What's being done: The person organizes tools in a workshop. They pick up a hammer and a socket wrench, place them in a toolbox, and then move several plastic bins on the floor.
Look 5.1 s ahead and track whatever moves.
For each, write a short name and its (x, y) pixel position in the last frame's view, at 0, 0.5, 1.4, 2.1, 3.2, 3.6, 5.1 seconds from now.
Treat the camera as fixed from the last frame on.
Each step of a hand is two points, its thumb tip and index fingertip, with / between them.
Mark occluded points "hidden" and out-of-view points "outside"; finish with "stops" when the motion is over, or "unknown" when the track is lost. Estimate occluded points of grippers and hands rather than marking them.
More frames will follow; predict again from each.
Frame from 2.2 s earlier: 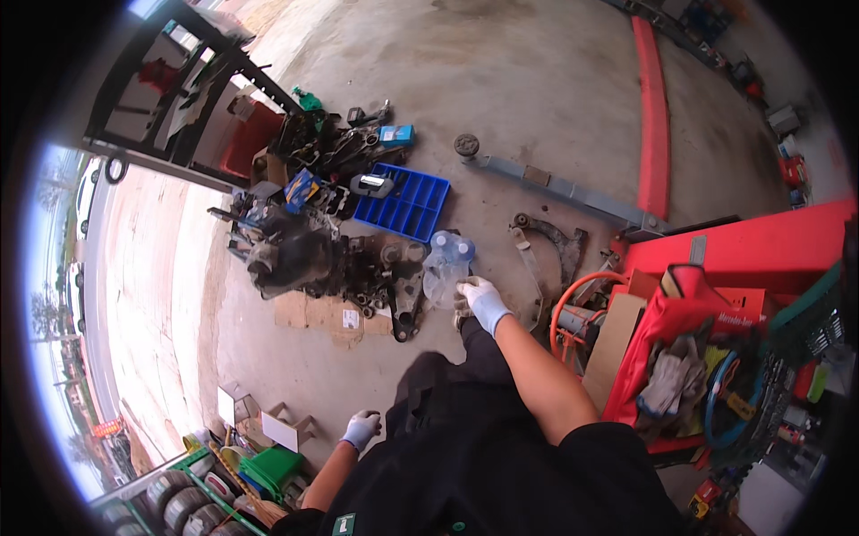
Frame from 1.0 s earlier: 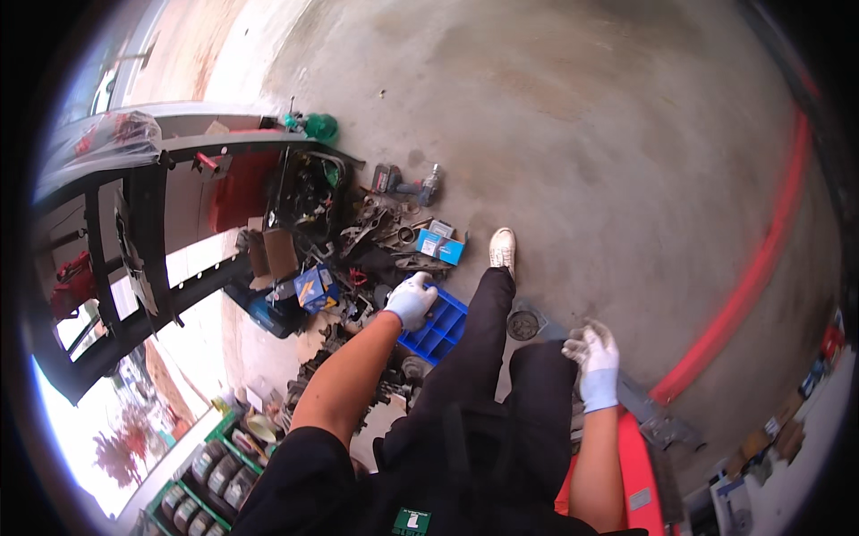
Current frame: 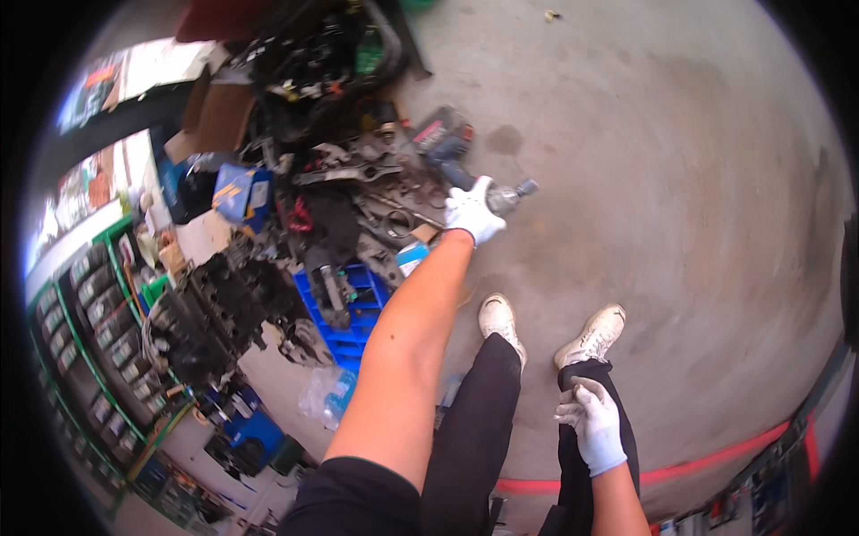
cordless impact wrench: (459, 167) (543, 523) (415, 479) (478, 350) outside outside (289, 493)
brown-handled screwdriver: hidden hidden (398, 128) (398, 128) (302, 312) (258, 425) (190, 398)
metal socket: (528, 188) (518, 269) (475, 476) hidden hidden hidden hidden
left hand: (496, 225)/(487, 183) outside/(582, 471) (438, 504)/(451, 465) (528, 393)/(519, 377) outside/(455, 532) outside (285, 489)/(292, 486)
right hand: (582, 392)/(575, 384) (620, 520)/(644, 464) (454, 461)/(462, 450) (419, 140)/(427, 144) (354, 311)/(349, 289) (281, 419)/(282, 414) (197, 400)/(196, 397)

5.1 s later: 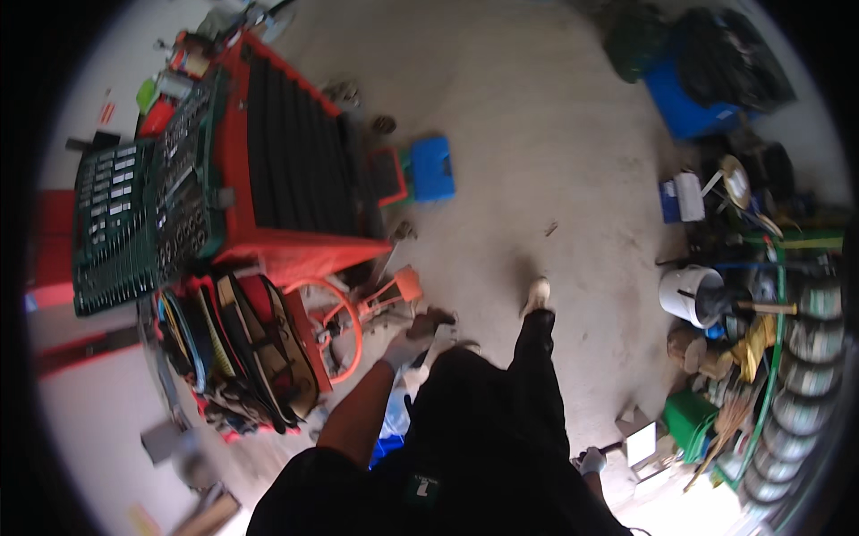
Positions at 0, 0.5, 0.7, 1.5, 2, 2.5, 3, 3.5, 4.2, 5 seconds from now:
cordless impact wrench: (429, 324) (435, 229) (429, 218) (418, 214) stops
brown-handled screwdriver: (603, 450) (683, 208) (654, 186) (484, 126) (448, 83) (395, 31) (338, 7) (328, 26) (294, 108) hidden
metal socket: hidden hidden hidden hidden (448, 100) hidden hidden hidden hidden (176, 252)
black tool cart drawer: (258, 147) (258, 147) (258, 147) (258, 147) (258, 147) (258, 147) (261, 104) (288, 116) (312, 94) (289, 154)
left hand: (434, 340)/(427, 337) (434, 220)/(436, 234) (424, 212)/(427, 226) (395, 207)/(386, 216) (386, 189)/(367, 201) (278, 152)/(279, 146) (280, 112)/(287, 102) (312, 146)/(317, 139) (375, 111)/(376, 121) (293, 143)/(302, 139)
right hand: (591, 446)/(595, 445) (667, 208)/(667, 206) (636, 194)/(635, 189) (476, 140)/(477, 138) (443, 96)/(445, 99) (387, 49)/(388, 54) (335, 26)/(325, 26) (323, 39)/(309, 37) (279, 90)/(281, 96) (183, 247)/(179, 242)

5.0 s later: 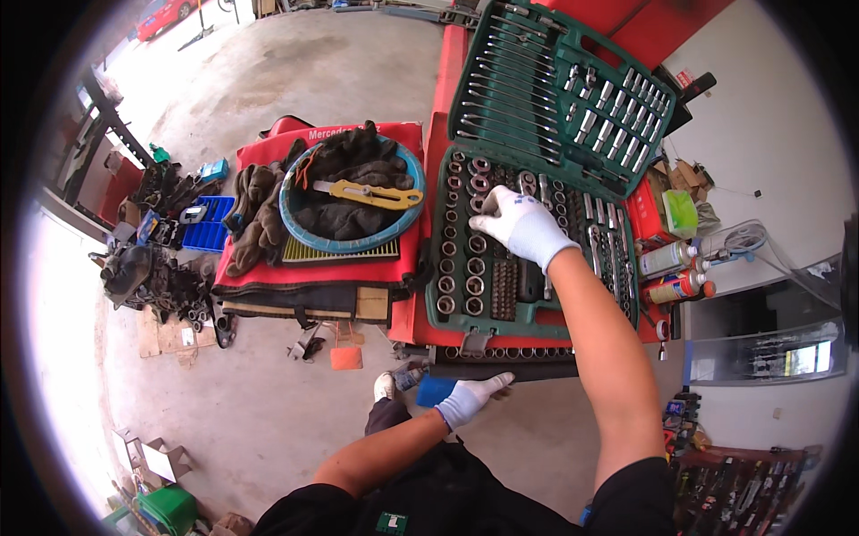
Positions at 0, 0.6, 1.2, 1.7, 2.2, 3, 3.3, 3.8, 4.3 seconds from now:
black tool cart drawer: (503, 363) (518, 362) (513, 359) (501, 351) (533, 327) (533, 327) (533, 327) (533, 327) hidden
left hand: (508, 376)/(510, 377) (503, 367)/(507, 368) (503, 362)/(506, 367) (477, 352)/(483, 351) (413, 410)/(413, 407) (419, 475)/(418, 470) (339, 518)/(343, 518) (399, 485)/(401, 482) (432, 377)/(432, 377)
right hand: (477, 224)/(490, 207) (470, 223)/(469, 218) (467, 223)/(473, 218) (546, 403)/(547, 398) (549, 429)/(546, 425) (515, 456)/(512, 455) (517, 470)/(516, 469) (515, 465)/(514, 465) (492, 372)/(490, 376)

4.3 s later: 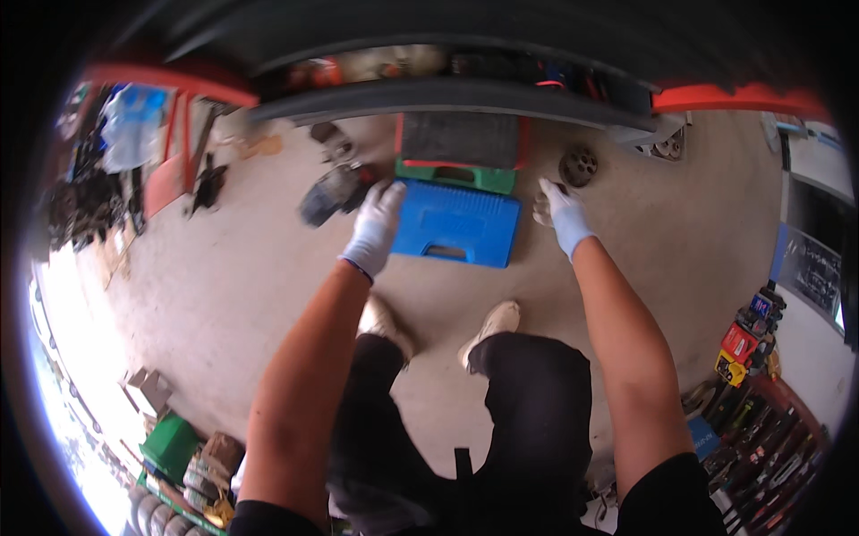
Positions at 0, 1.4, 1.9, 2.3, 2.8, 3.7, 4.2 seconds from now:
blue plastic tool case: (454, 224) (454, 224) (454, 224) (445, 254) (434, 237) (455, 160) (451, 155)
green plastic tool case: (459, 176) (505, 240) (529, 233) stops
large red plastic tool case: (463, 145) (528, 171) (592, 249) stops
small red plastic tool case: hidden hidden (542, 248) (542, 246) (542, 246) (542, 246) (555, 230)
black plastic tool case: (459, 139) (512, 205) (583, 287) (576, 279) stops
left hand: (396, 188)/(401, 189) (447, 160)/(450, 166) (492, 244)/(487, 229) (387, 233)/(362, 227) (367, 234)/(361, 233) (429, 193)/(434, 178) (557, 246)/(538, 235)
right hand: (544, 177)/(539, 188) (550, 242)/(539, 237) (546, 314)/(539, 312) (464, 301)/(475, 298) (471, 252)/(484, 239) (467, 206)/(460, 194) (659, 319)/(657, 308)

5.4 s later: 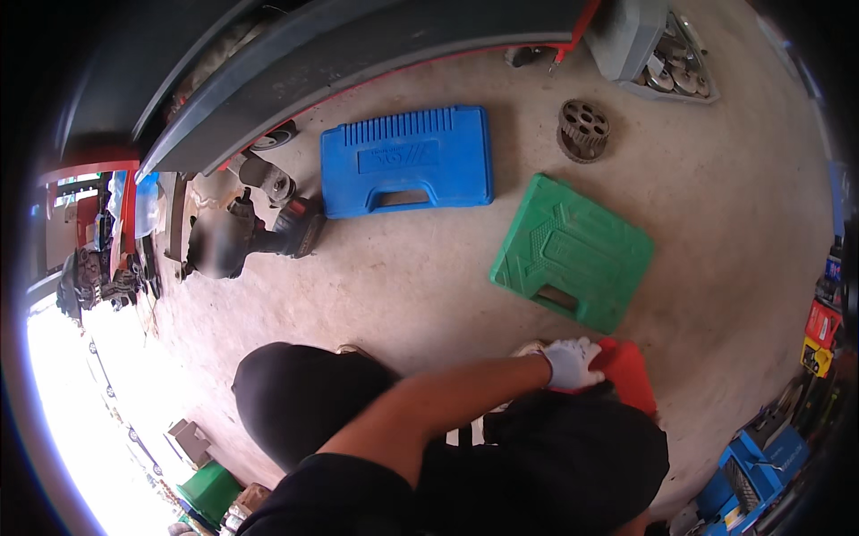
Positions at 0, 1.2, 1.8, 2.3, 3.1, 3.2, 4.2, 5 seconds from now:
green plastic tool case: (573, 253) (574, 253) (525, 217) (398, 167) hidden hidden (390, 75) (390, 75)
large red plastic tool case: (620, 375) (610, 358) hidden hidden hidden hidden (602, 388) (465, 185)
black plastic tool case: hidden hidden hidden hidden hidden hidden (585, 423) (486, 223)
left hand: (602, 378)/(596, 351) (420, 199)/(427, 202) (469, 208)/(447, 193) (348, 211)/(355, 218) (300, 95)/(313, 90) (298, 94)/(312, 89) (508, 253)/(514, 241) (421, 196)/(418, 198)
right hand: (657, 414)/(663, 410) (637, 265)/(632, 270) (602, 237)/(597, 239) (477, 164)/(516, 163) (417, 50)/(430, 60) (416, 51)/(430, 61) (632, 425)/(613, 425) (542, 222)/(551, 229)

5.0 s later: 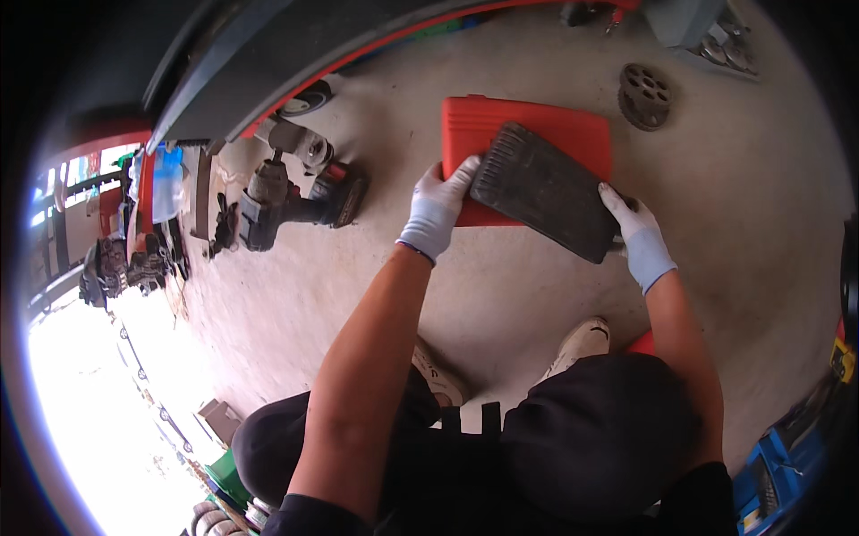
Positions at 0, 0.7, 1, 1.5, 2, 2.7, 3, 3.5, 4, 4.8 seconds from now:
large red plastic tool case: (523, 150) (439, 97) (423, 76) (400, 57) hidden hidden hidden hidden hidden hidden
small red plastic tool case: (643, 344) (643, 344) (643, 344) (643, 344) (643, 344) (643, 344) (668, 366) (686, 364) (530, 126) (430, 80)
black plastic tool case: (546, 192) (587, 238) (580, 232) stops
left hand: (477, 159)/(471, 164) (363, 109)/(381, 106) (339, 82)/(357, 80) (321, 85)/(335, 72) (372, 65)/(367, 53) (378, 41)/(389, 48) (448, 61)/(444, 67) (605, 266)/(624, 224) (433, 136)/(452, 142) (413, 137)/(405, 123)
right hand: (606, 192)/(612, 201) (628, 253)/(636, 248) (630, 206)/(645, 200) (431, 43)/(429, 47) (427, 68)/(432, 70) (650, 425)/(651, 433) (666, 402)/(659, 410) (706, 403)/(706, 393) (607, 116)/(600, 114) (564, 100)/(573, 101)

